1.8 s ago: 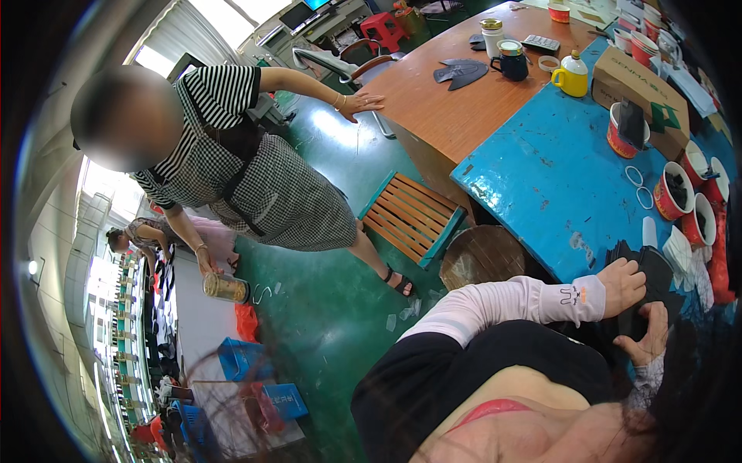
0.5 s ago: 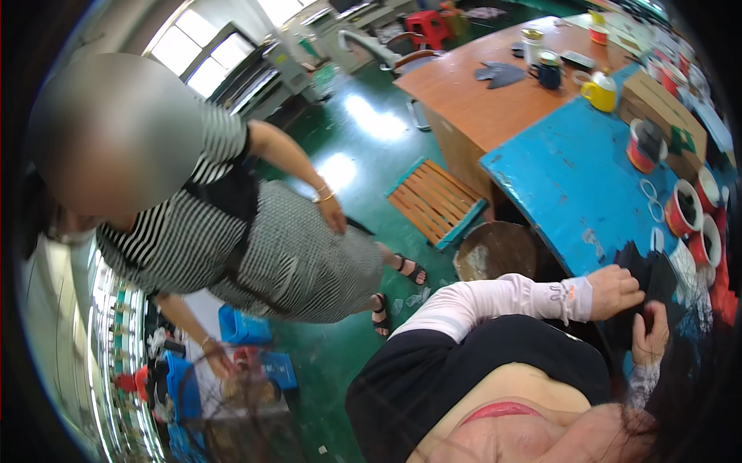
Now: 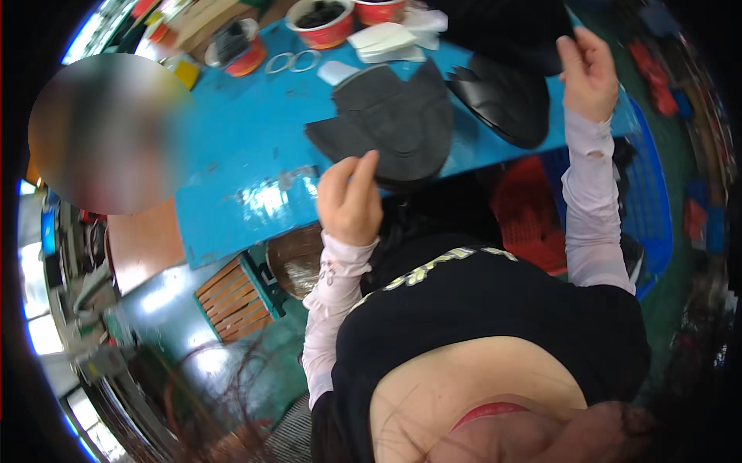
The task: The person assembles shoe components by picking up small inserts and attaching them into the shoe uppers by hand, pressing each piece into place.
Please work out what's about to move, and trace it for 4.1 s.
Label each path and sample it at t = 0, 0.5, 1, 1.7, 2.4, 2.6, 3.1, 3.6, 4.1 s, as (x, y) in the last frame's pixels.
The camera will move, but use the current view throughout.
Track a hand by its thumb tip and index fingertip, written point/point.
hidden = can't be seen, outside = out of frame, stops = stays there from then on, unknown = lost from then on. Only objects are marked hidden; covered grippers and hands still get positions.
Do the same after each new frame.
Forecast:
black leather shoe upper: (510, 28) (531, 79) (512, 92) stops
left hand: (367, 178)/(370, 156) (378, 186)/(381, 171) (389, 197)/(399, 182) (401, 212)/(414, 203) (409, 257)/(421, 247) (445, 276)/(468, 266) (412, 248)/(427, 244) (420, 173)/(440, 161) (483, 138)/(508, 135)
right hand: (559, 42)/(566, 32) (574, 90)/(575, 82) (551, 109)/(552, 108) (458, 200)/(463, 176) (398, 349)/(399, 330) (390, 377)/(386, 364) (446, 359)/(451, 343) (584, 264)/(596, 247) unknown

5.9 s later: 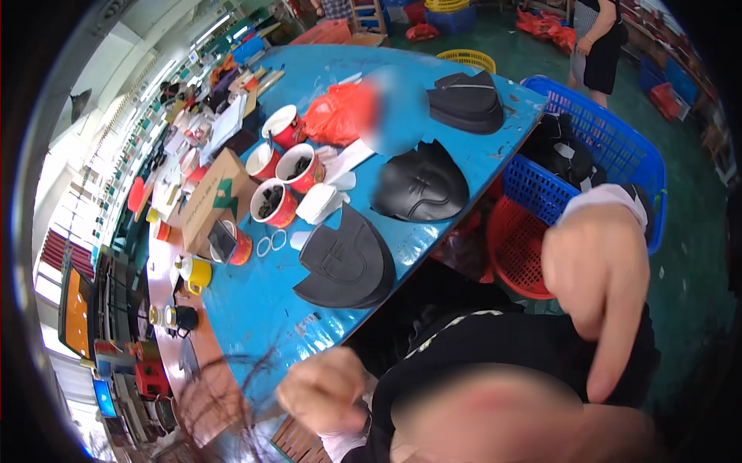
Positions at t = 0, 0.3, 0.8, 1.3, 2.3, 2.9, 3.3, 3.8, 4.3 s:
left hand: (355, 423)/(357, 413) (384, 364)/(390, 351) (321, 402)/(331, 391) (249, 380)/(231, 351) (359, 295)/(351, 276) (375, 299)/(365, 289) (356, 306)/(343, 295) (340, 292)/(334, 280) (347, 268)/(343, 249)
right hand: (607, 353)/(600, 388) (481, 363)/(494, 397) (526, 341)/(525, 392) (605, 286)/(621, 359) (366, 295)/(361, 285) (377, 294)/(377, 280) (369, 262)/(374, 249) (349, 242)/(348, 235) (354, 236)/(349, 234)

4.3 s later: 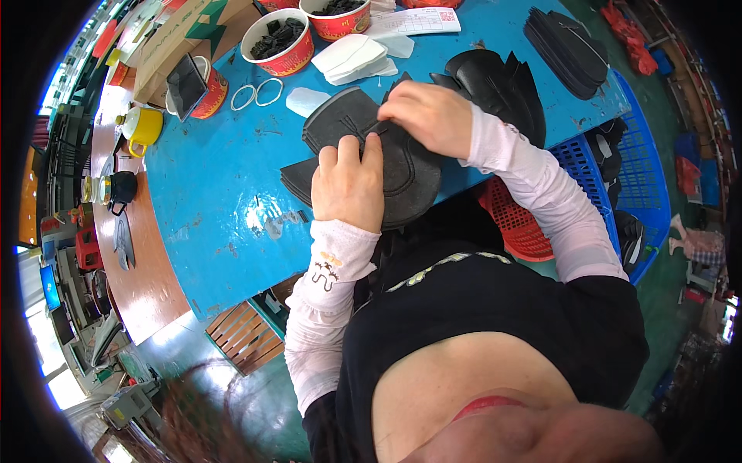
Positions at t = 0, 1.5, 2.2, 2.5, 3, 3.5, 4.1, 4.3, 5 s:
left hand: (368, 167)/(372, 139) (356, 198)/(350, 182) (361, 158)/(366, 134) (363, 156)/(367, 128) (382, 215)/(375, 201) (387, 225)/(379, 207) (339, 200)/(337, 186) (339, 194)/(339, 178) (342, 178)/(344, 156)
right hand: (395, 126)/(390, 121) (404, 147)/(416, 136) (386, 125)/(381, 119) (398, 126)/(392, 125) (396, 206)/(391, 193) (396, 219)/(397, 201) (364, 136)/(366, 133) (368, 138)/(366, 135) (363, 144)/(359, 138)

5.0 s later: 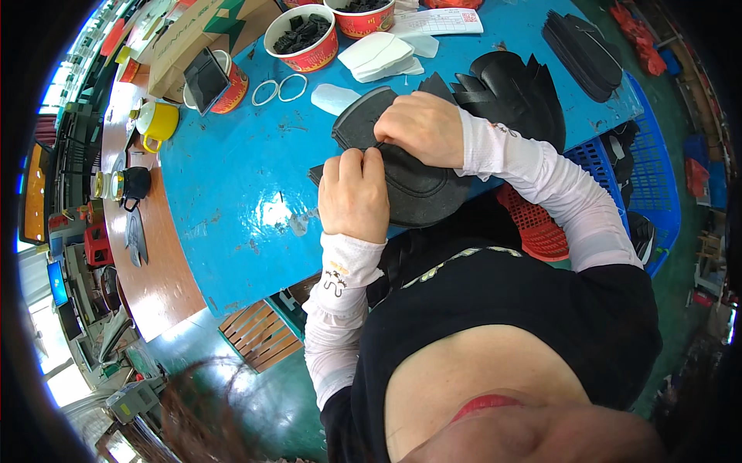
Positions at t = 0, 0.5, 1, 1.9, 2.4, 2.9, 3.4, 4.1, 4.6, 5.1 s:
small black insert: hidden hidden hidden hidden hidden hidden hidden (270, 190) (284, 197) (284, 197)
small black insert: hidden hidden (402, 198) (387, 166) (380, 151) hidden hidden hidden hidden hidden
left hand: (372, 173)/(374, 152) (371, 171)/(375, 151) (390, 206)/(380, 192) (388, 210)/(384, 193) (378, 188)/(376, 168) (373, 188)/(383, 158) (374, 179)/(379, 158) (282, 186)/(273, 175) (330, 212)/(329, 197) (325, 212)/(321, 205)
right hand: (394, 140)/(390, 134) (406, 139)/(401, 138) (417, 187)/(413, 182) (421, 190)/(430, 175) (396, 150)/(397, 144) (415, 138)/(407, 137) (407, 160)/(413, 157) (447, 172)/(426, 172) (437, 200)/(417, 201) (433, 200)/(416, 198)

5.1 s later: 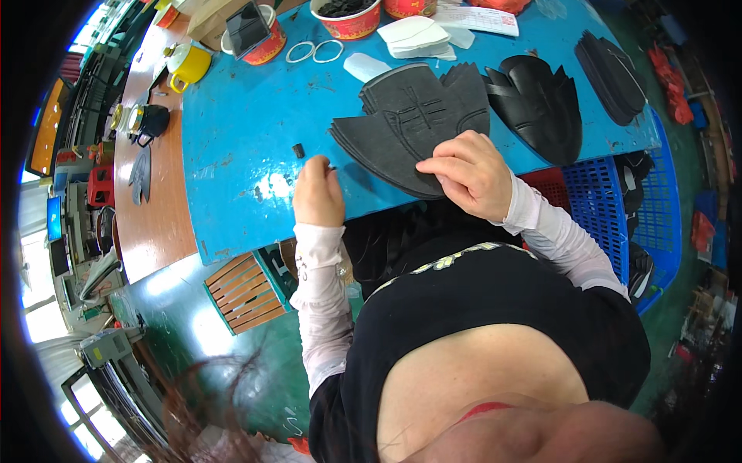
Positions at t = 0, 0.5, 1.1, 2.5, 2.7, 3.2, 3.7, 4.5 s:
small black insert: (329, 167) (434, 180) (445, 170) hidden hidden hidden hidden hidden
left hand: (335, 173)/(333, 165) (425, 189)/(423, 175) (438, 187)/(439, 170) (421, 154)/(432, 132) (427, 147)/(435, 127) (427, 140)/(437, 120) (422, 141)/(432, 124) (421, 169)/(417, 155)
right hand: (445, 175)/(429, 167) (441, 188)/(441, 169) (449, 176)/(452, 159) (450, 118)/(456, 110) (448, 119)/(452, 110) (462, 123)/(453, 117) (462, 119)/(452, 110) (430, 164)/(434, 149)

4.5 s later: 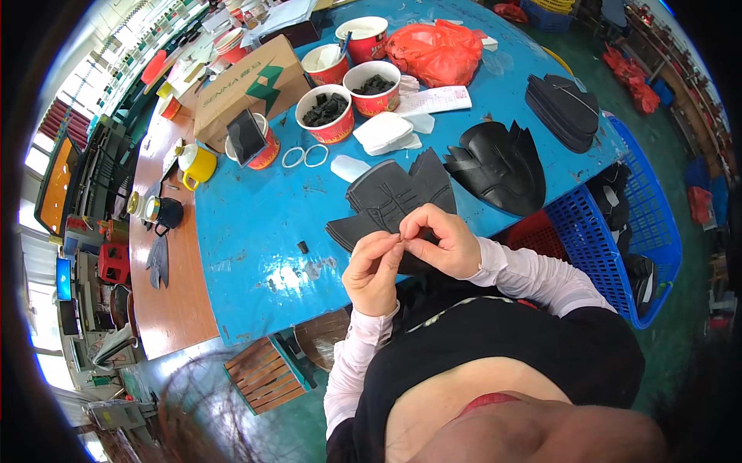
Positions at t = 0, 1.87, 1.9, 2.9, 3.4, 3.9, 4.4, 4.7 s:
black leather shoe upper: (394, 204) (394, 204) (394, 204) (394, 204) (394, 204) (391, 200) (469, 126) (498, 158)
left hand: (402, 250)/(396, 240) (388, 243)/(393, 225) (388, 242)/(393, 223) (388, 237)/(394, 220) (387, 238)/(394, 223) (374, 234)/(375, 223) (388, 301)/(385, 295) (410, 290)/(411, 284)
right hand: (408, 245)/(409, 232) (406, 220)/(408, 215) (406, 219)/(407, 213) (415, 220)/(410, 218) (419, 215)/(410, 212) (425, 262)/(414, 240) (533, 136)/(523, 129) (541, 169)/(540, 164)

